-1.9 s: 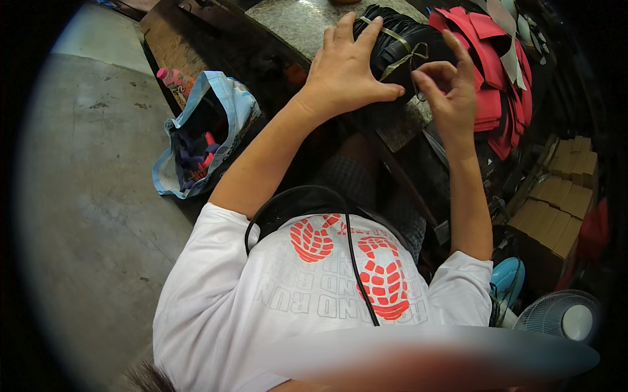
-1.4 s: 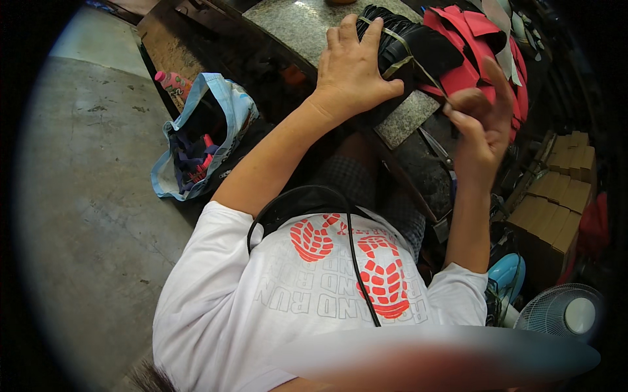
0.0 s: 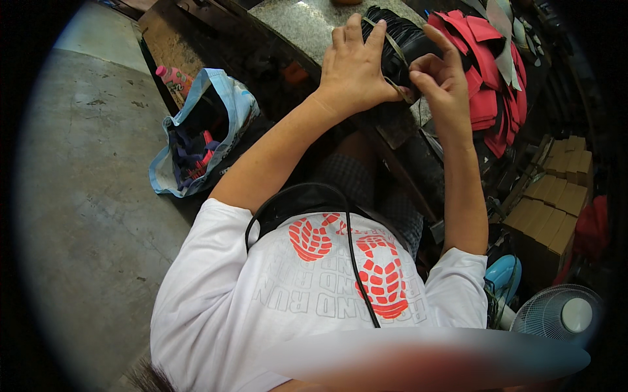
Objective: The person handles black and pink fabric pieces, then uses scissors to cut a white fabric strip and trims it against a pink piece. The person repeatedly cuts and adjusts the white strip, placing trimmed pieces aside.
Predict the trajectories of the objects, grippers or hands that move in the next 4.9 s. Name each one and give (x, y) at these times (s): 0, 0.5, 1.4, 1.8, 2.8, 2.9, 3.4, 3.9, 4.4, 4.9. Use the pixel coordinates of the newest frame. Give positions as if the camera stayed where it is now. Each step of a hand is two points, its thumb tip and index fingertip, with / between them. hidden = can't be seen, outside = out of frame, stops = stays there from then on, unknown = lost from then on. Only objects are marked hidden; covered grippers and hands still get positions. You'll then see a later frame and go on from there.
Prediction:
stack of black fabric pieces: (400, 53) (412, 58) (395, 67) (395, 62) (404, 24) (405, 19) (403, 14) (401, 17) (396, 25) (396, 25)
olive tie strip: (403, 59) (433, 60) (418, 39) (416, 35) (402, 5) (409, 0) outside (376, 4) stops
black fabric shoe panel: hidden hidden hidden hidden hidden hidden hidden hidden (382, 105) (376, 117)
left hand: (404, 93)/(379, 21) (403, 92)/(394, 17) (377, 32)/(347, 19) (399, 80)/(366, 25) (393, 85)/(379, 19) (386, 71)/(381, 12) (383, 37)/outside (392, 19)/outside (366, 96)/(359, 68) (384, 95)/(392, 79)
right hand: (413, 71)/(429, 30) (471, 65)/(483, 35) (421, 84)/(464, 58) (403, 85)/(470, 58) (404, 54)/(457, 31) (408, 49)/(454, 32) (419, 56)/(461, 27) (441, 66)/(482, 39) (410, 108)/(460, 71) (423, 92)/(409, 60)

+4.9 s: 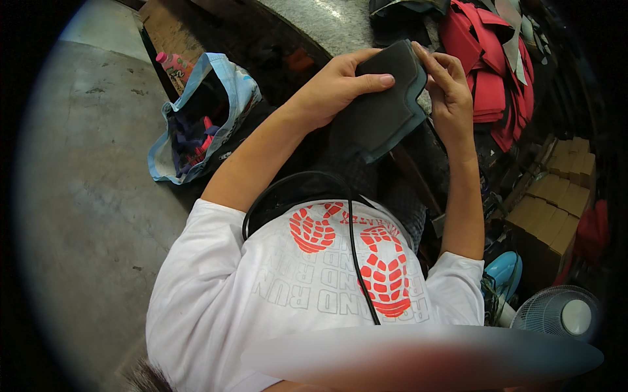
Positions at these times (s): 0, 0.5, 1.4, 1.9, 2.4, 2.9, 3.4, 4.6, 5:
black fabric shoe panel: (383, 103) (379, 94) (364, 59) (365, 56) (365, 42) (332, 34) (337, 13) (337, 20) (337, 20)
left hand: (392, 80)/(400, 65) (384, 63)/(394, 60) (369, 75)/(372, 70) (369, 63)/(375, 59) (367, 50)/(371, 47) (346, 53)/(347, 48) (342, 25)/(306, 9) outside outside
right hand: (431, 80)/(417, 47) (417, 106)/(405, 72) (415, 89)/(412, 51) (440, 125)/(395, 79) (401, 140)/(383, 89) (370, 143)/(373, 109) (409, 5)/outside outside outside

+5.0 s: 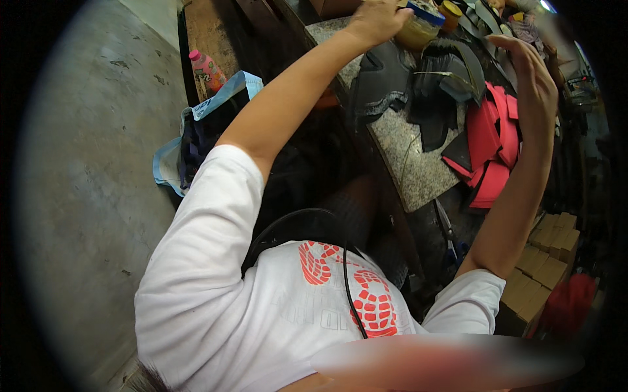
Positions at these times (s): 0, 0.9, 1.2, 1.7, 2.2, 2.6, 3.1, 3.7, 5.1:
black fabric shoe panel: (381, 80) (377, 74) (345, 43) (332, 51) (371, 59) (379, 47) stops
black fabric shoe panel: hidden hidden (378, 84) (376, 73) (395, 121) (393, 137) (399, 151) (391, 175) (372, 126)
left hand: (410, 7)/outside (366, 64)/(357, 47) (335, 33)/(330, 28) (326, 46)/(323, 42) (371, 48)/(347, 36) (389, 132)/(382, 149) (394, 164)/(398, 136) (409, 164)/(416, 130) (372, 97)/(373, 81)
right hand: (519, 46)/(498, 38) (408, 114)/(431, 77) (398, 117)/(422, 73) (378, 108)/(383, 60) (412, 175)/(415, 139) (380, 192)/(384, 163) (429, 159)/(466, 131) (463, 155)/(431, 121) (483, 83)/(468, 65)

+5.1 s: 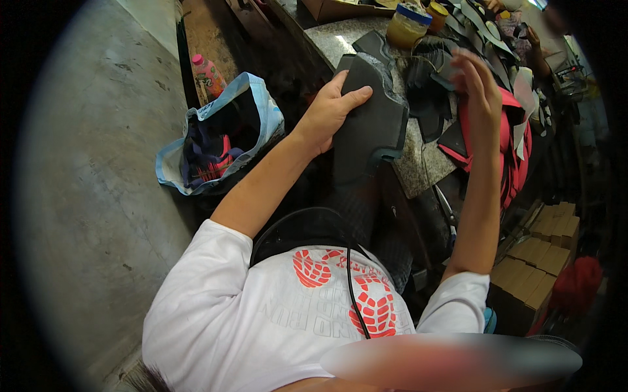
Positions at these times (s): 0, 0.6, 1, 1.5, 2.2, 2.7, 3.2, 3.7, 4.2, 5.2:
black fabric shoe panel: (371, 118) (362, 89) (345, 68) (337, 67) (372, 89) (380, 97) (366, 93) (346, 62) (337, 41) (343, 38)
black fabric shoe panel: hidden hidden hidden hidden hidden hidden hidden hidden (289, 66) (327, 79)
blue jar lid: (414, 13) (447, 1) (454, 55) stops
left hand: (370, 88)/(369, 77) (355, 101)/(357, 80) (351, 93)/(348, 68) (340, 82)/(343, 68) (370, 104)/(372, 81) (374, 98)/(376, 78) (367, 95)/(364, 75) (344, 65)/(346, 57) (293, 46)/(285, 52) (324, 62)/(321, 50)
right hand: (471, 70)/(456, 57) (438, 4)/outside (438, 17)/(440, 3) (428, 12)/(428, 2) (443, 134)/(397, 96) (438, 157)/(401, 108) (364, 176)/(374, 141) (421, 74)/(428, 56) (371, 36)/(393, 5) (411, 5)/outside

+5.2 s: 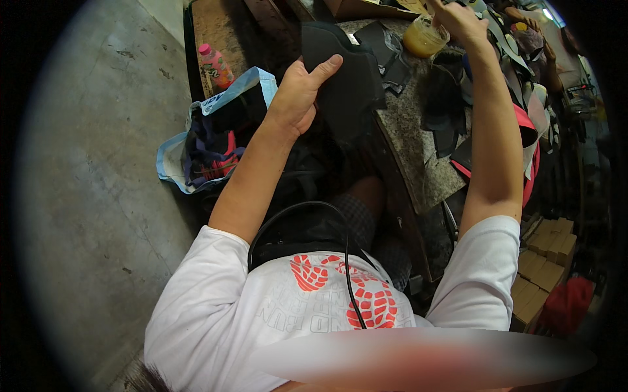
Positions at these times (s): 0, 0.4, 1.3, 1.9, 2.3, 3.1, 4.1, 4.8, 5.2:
black fabric shoe panel: (343, 83) (373, 115) (376, 124) (369, 121) (363, 119) (356, 73) (380, 100) (383, 95) (361, 78)
left hand: (342, 66)/(339, 51) (385, 95)/(382, 62) (385, 104)/(388, 71) (371, 106)/(381, 73) (363, 106)/(375, 72) (353, 69)/(348, 54) (383, 102)/(384, 82) (384, 91)/(381, 71) (370, 91)/(368, 70)
right hand: (434, 11)/outside (486, 71)/(431, 46) (426, 170)/(411, 111) (414, 132)/(403, 80) (433, 67)/(391, 56) (454, 33)/(457, 28) (462, 163)/(404, 115) (389, 179)/(405, 124) (375, 186)/(382, 142)

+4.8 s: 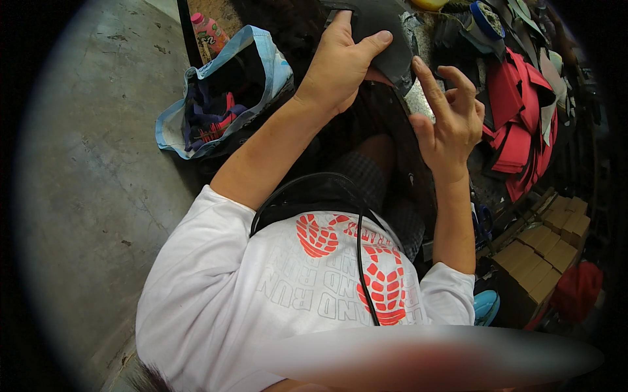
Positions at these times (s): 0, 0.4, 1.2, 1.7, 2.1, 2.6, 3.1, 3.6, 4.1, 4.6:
stack of black fabric pieces: (461, 41) (461, 41) (461, 41) (461, 41) (461, 41) (461, 41) (461, 41) (474, 44) (474, 56) (479, 66)
black fabric shoe panel: (383, 34) (357, 18) outside outside stops
blue jar lid: (488, 21) (488, 21) (488, 21) (485, 14) outside outside outside outside hidden hidden
jar of yellow glue: (430, 3) (430, 3) (430, 3) (430, 3) outside stops
left hand: (386, 33)/(381, 15) (369, 33)/(366, 14) outside outside outside outside outside (468, 12)/outside (482, 35)/(464, 34) (490, 55)/(446, 13)
right hand: (397, 125)/(411, 67) (381, 134)/(386, 86) (413, 98)/(426, 65) (469, 7)/(496, 1) outside outside outside (514, 38)/(522, 49) (479, 40)/(500, 34) (493, 55)/(506, 56)

